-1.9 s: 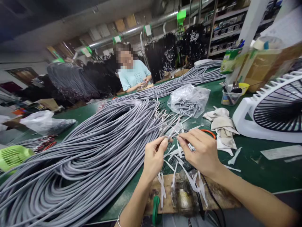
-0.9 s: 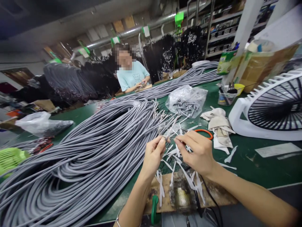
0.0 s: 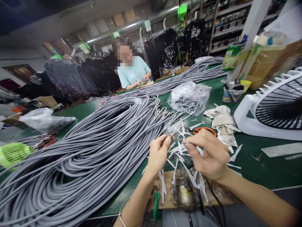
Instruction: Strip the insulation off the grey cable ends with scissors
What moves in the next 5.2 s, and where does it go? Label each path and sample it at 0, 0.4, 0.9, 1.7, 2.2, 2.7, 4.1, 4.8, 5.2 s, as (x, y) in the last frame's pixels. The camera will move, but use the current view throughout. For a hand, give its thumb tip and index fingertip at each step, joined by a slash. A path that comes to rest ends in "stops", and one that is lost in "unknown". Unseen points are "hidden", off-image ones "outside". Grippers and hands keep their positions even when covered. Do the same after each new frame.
grey cable: (170, 137) (174, 134) (175, 141) (173, 136) (171, 136) (175, 138) (169, 142) (170, 143) (174, 137)
left hand: (172, 137)/(175, 144) (173, 139)/(174, 136) (174, 142)/(176, 152) (174, 140)/(174, 134) (171, 139)/(172, 134) (175, 143)/(176, 138) (168, 137)/(169, 136) (168, 133)/(171, 133) (175, 140)/(172, 131)
right hand: (185, 143)/(182, 143) (184, 134)/(181, 135) (180, 139)/(179, 144) (179, 138)/(178, 142) (178, 142)/(180, 137) (177, 140)/(177, 140) (171, 149)/(178, 152) (181, 134)/(184, 141) (179, 138)/(178, 136)

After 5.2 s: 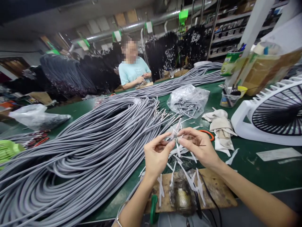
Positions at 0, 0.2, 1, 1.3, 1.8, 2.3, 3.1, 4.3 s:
grey cable: (174, 139) (169, 137) (172, 140) (175, 138) (168, 138) (170, 142) stops
left hand: (175, 142)/(172, 133) (172, 139)/(172, 135) (178, 141)/(177, 142) (177, 142)/(175, 137) (172, 137)/(173, 140) (167, 142)/(168, 140) (168, 144)/(170, 143) (167, 145)/(170, 144)
right hand: (179, 140)/(178, 138) (185, 131)/(183, 132) (192, 128)/(192, 136) (177, 140)/(179, 136) (206, 122)/(206, 121) (181, 144)/(177, 141) (181, 144)/(177, 141) (182, 141)/(179, 143)

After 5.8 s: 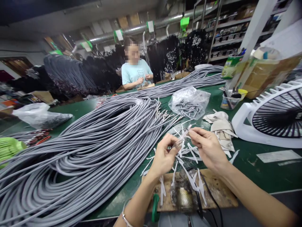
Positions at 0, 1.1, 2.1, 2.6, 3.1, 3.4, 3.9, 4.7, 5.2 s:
grey cable: (176, 143) (173, 135) (164, 142) (174, 136) (176, 137) (171, 144) (165, 135) (178, 138) (174, 137)
left hand: (178, 145)/(173, 150) (177, 140)/(175, 135) (160, 132)/(160, 133) (174, 142)/(174, 136) (175, 140)/(177, 134) (166, 137)/(173, 133) (163, 133)/(169, 132) (176, 142)/(180, 139) (171, 144)/(175, 138)
right hand: (199, 125)/(202, 130) (174, 136)/(177, 128) (186, 127)/(190, 123) (183, 137)/(183, 137) (182, 142)/(178, 134) (183, 139)/(179, 141) (178, 141)/(177, 146) (187, 134)/(183, 133) (184, 144)/(181, 148)

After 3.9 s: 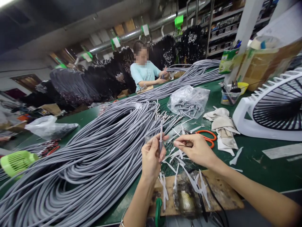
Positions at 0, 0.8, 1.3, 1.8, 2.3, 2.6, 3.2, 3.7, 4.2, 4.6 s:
grey cable: (161, 139) (174, 141) (170, 140) (176, 143) (173, 145) (176, 148) (169, 141) (176, 147) (180, 151) (171, 141)
left hand: (158, 137)/(165, 135) (172, 145)/(177, 142) (168, 147)/(171, 141) (178, 152)/(180, 148) (172, 146)/(176, 148) (174, 151)/(177, 150) (165, 144)/(169, 143) (173, 151)/(177, 147) (180, 152)/(183, 154) (168, 141)/(173, 140)
right hand: (176, 143)/(176, 149) (182, 136)/(179, 136) (180, 146)/(178, 151) (184, 137)/(183, 143) (186, 143)/(177, 141) (188, 143)/(181, 145) (178, 140)/(176, 139) (181, 144)/(181, 148) (184, 141)/(184, 145) (183, 147)/(184, 152)

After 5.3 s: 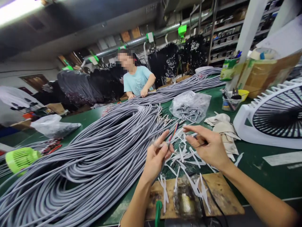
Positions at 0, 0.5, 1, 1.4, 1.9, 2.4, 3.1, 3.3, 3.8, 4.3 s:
grey cable: (167, 143) (172, 150) (162, 139) (161, 137) (163, 139) (164, 141) (173, 145) (170, 142) (167, 141) (162, 139)
orange-handled scissors: (198, 137) (198, 137) (198, 140) (196, 128) (183, 144) (182, 147) (192, 134) (189, 136) (185, 139) (184, 147)
left hand: (169, 144)/(169, 130) (171, 150)/(178, 141) (165, 141)/(163, 137) (162, 141)/(160, 133) (166, 142)/(167, 139) (168, 143)/(168, 142) (176, 148)/(175, 142) (174, 143)/(173, 135) (169, 142)/(168, 140) (165, 140)/(161, 133)
right hand: (186, 137)/(183, 129) (176, 152)/(182, 161) (197, 142)/(198, 144) (196, 132)/(196, 132) (179, 142)/(179, 139) (182, 144)/(182, 142) (179, 138)/(187, 138) (178, 140)/(185, 140) (174, 142)/(181, 142) (175, 148)/(185, 149)

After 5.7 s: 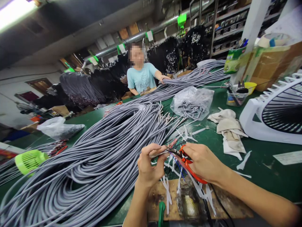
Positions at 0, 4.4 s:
grey cable: (161, 152) outside
orange-handled scissors: (185, 160) (208, 143)
left hand: (164, 156)/(158, 148) (100, 216)/(94, 218)
right hand: (182, 156)/(184, 158) (195, 159)/(196, 156)

